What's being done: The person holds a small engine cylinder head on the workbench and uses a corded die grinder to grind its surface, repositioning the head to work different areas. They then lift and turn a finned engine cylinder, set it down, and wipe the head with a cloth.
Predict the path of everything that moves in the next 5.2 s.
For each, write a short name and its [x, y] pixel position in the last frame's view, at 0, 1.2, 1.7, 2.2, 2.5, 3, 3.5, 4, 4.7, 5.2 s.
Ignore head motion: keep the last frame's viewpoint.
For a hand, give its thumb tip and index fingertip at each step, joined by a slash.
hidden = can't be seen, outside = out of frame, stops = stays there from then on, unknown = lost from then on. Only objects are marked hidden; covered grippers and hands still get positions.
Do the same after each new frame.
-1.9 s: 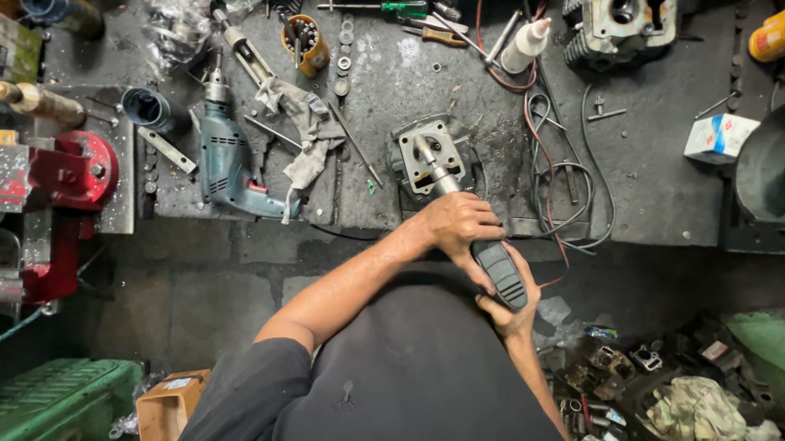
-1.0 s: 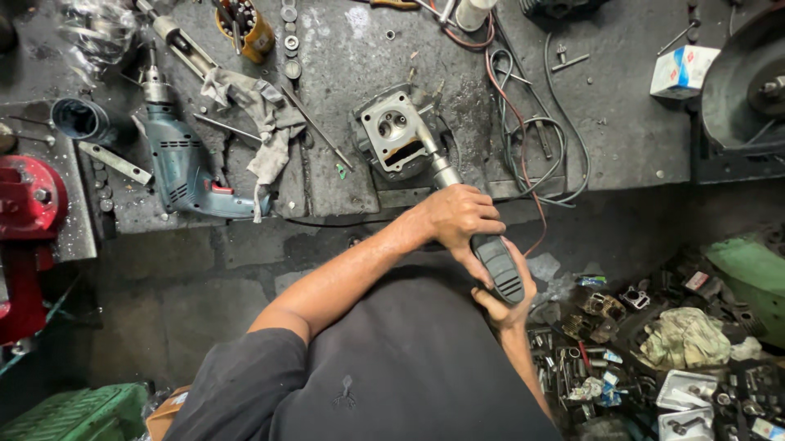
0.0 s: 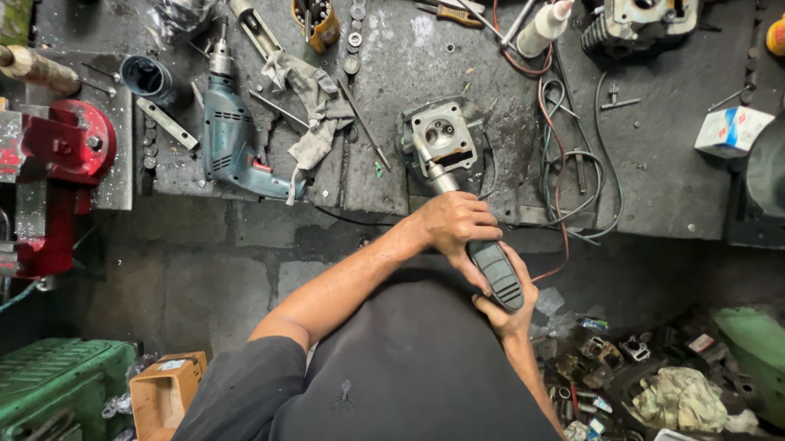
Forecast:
dark gray corded grinder: [482, 251] [641, 189] [619, 283] [592, 283] [585, 221] [548, 200] [521, 256] [495, 264] [486, 284] [466, 370]
left hand: [482, 288]/[492, 236] [648, 217]/[662, 169] [625, 321]/[639, 271] [593, 316]/[611, 271] [589, 252]/[607, 204] [550, 231]/[562, 180] [517, 290]/[535, 241] [489, 301]/[506, 250] [482, 323]/[495, 272] [460, 412]/[474, 364]
right hand: [479, 296]/[504, 245] [623, 237]/[652, 188] [604, 329]/[630, 279] [574, 324]/[604, 280] [571, 267]/[599, 220] [536, 248]/[566, 198] [508, 300]/[542, 253] [483, 308]/[516, 260] [477, 330]/[506, 276] [457, 409]/[487, 361]

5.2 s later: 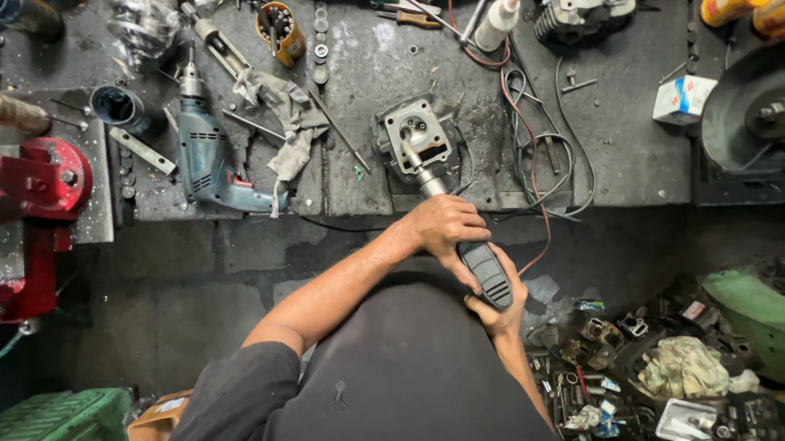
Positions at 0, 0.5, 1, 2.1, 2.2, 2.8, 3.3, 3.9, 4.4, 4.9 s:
dark gray corded grinder: [475, 252] [552, 187] [591, 112] [515, 195] [508, 202] [512, 144] [497, 132] [470, 122] [458, 145] [479, 184]
left hand: [473, 285]/[481, 237] [553, 216]/[568, 168] [599, 135]/[610, 87] [515, 222]/[523, 176] [508, 231]/[515, 185] [511, 169]/[522, 121] [497, 155]/[506, 108] [465, 144]/[476, 98] [449, 165]/[460, 123] [472, 212]/[486, 165]
right hand: [471, 297]/[493, 248] [540, 235]/[567, 189] [579, 163]/[601, 117] [507, 240]/[531, 194] [500, 246]/[525, 201] [501, 192]/[526, 147] [489, 177]/[512, 133] [464, 166]/[489, 123] [450, 184]/[475, 144] [469, 225]/[497, 182]

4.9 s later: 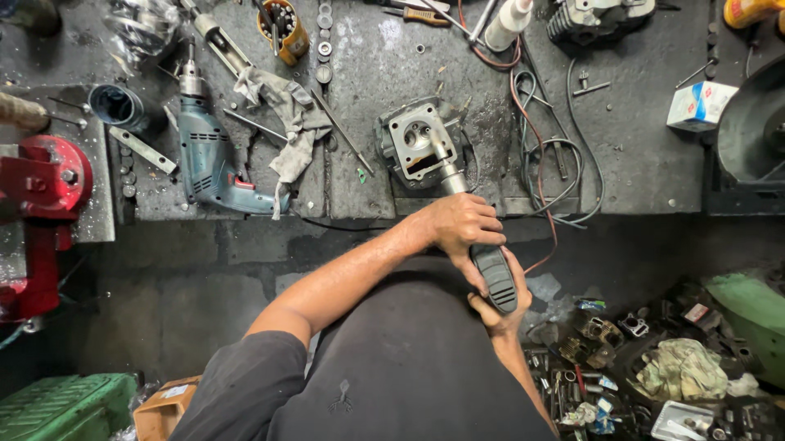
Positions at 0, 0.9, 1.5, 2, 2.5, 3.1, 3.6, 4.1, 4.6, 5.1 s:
dark gray corded grinder: [486, 255] [482, 218] [435, 343] outside outside outside outside outside outside outside
small engine cylinder head: [420, 143] [420, 143] [420, 143] [420, 143] [420, 143] [420, 143] [279, 419] [233, 318] [244, 373] [284, 328]
left hand: [477, 290]/[494, 240] [475, 251]/[491, 200] [433, 385]/[439, 336] outside outside outside [322, 388]/[312, 371] [194, 364]/[199, 348] [255, 421]/[247, 415] [254, 316]/[249, 293]
right hand: [474, 293]/[506, 249] [471, 260]/[500, 214] [433, 381]/[457, 328] outside outside outside outside outside outside outside

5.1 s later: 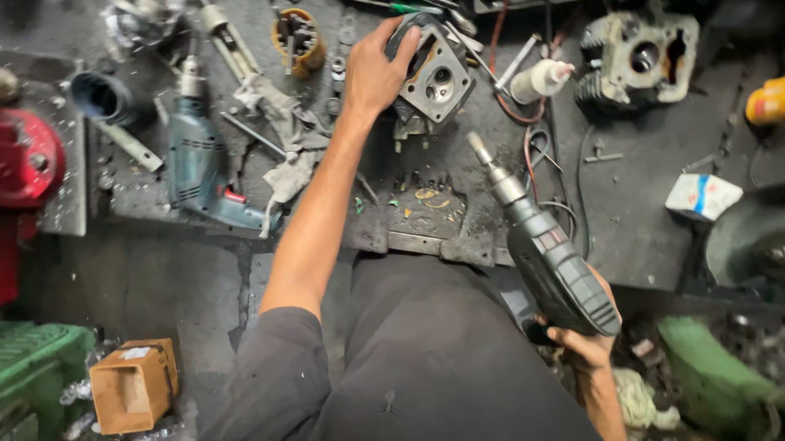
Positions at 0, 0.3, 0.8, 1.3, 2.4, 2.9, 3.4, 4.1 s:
dark gray corded grinder: [548, 245] [517, 248] [486, 243] [480, 242] [469, 236] [466, 233] stops
small engine cylinder head: [432, 77] [442, 93] [432, 96] [425, 93] [425, 89] [422, 86] stops
left hand: [418, 36]/[404, 21] [476, 60]/[463, 44] [465, 75]/[452, 60] [464, 79]/[450, 60] [461, 72]/[444, 56] stops
right hand: [555, 333]/[578, 271] [524, 332]/[549, 268] [503, 329]/[520, 259] [486, 323]/[515, 252] [475, 314]/[503, 246] [470, 307]/[500, 243] [466, 305]/[498, 241] [470, 301]/[498, 236]

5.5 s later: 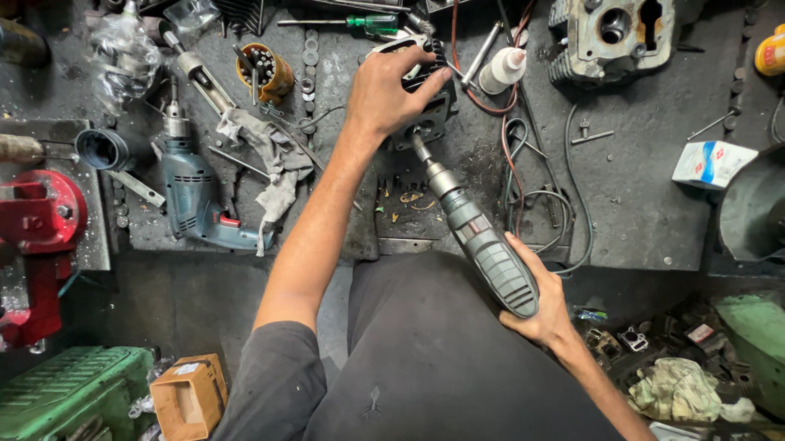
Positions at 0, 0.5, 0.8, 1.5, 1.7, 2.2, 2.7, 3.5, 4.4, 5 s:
dark gray corded grinder: [475, 232] [478, 234] [473, 234] [482, 212] [472, 204] [457, 210] [548, 247] [563, 216] [540, 211] [495, 267]
small engine cylinder head: [415, 98] [414, 98] [415, 100] [410, 97] [407, 97] [408, 83] [412, 126] [454, 149] [451, 142] [400, 84]
left hand: [447, 75]/[430, 62] [442, 73]/[426, 61] [442, 78]/[427, 65] [437, 72]/[422, 60] [436, 70]/[420, 57] [437, 45]/[418, 34] [372, 89]/[371, 83] [413, 127]/[414, 107] [410, 117]/[412, 98] [367, 22]/[375, 33]
right hand: [506, 310]/[510, 234] [496, 311]/[512, 239] [492, 306]/[508, 238] [510, 295]/[516, 219] [505, 282]/[507, 207] [474, 283]/[491, 214] [560, 339]/[580, 266] [608, 316]/[613, 212] [566, 217]/[590, 186] [490, 346]/[522, 291]

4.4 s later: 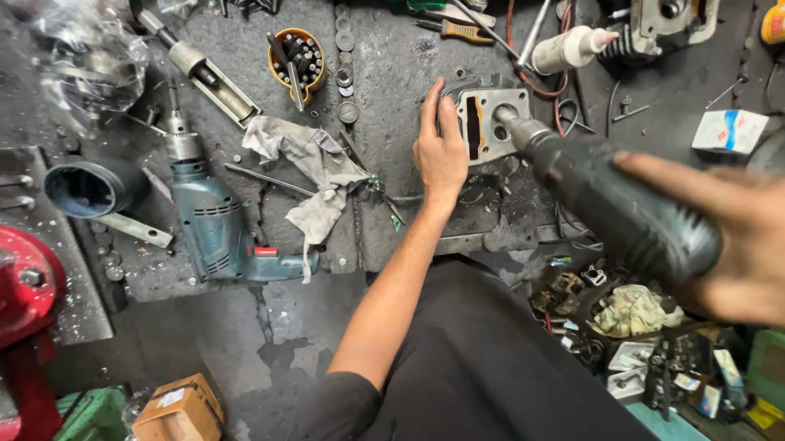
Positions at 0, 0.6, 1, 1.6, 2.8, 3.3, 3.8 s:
dark gray corded grinder: [595, 190] [533, 246] [468, 204] [453, 197] [508, 200] [460, 204] [453, 190]
small engine cylinder head: [489, 125] [402, 57] [392, 41] [391, 41] [382, 37] [366, 41] [381, 33]
left hand: [445, 101]/[438, 77] outside outside outside outside outside outside
right hand: [637, 197]/[638, 160] [540, 321]/[561, 264] [475, 276]/[493, 218] [455, 260]/[477, 208] [544, 262]/[544, 196] [473, 276]/[480, 216] [457, 252]/[480, 199]

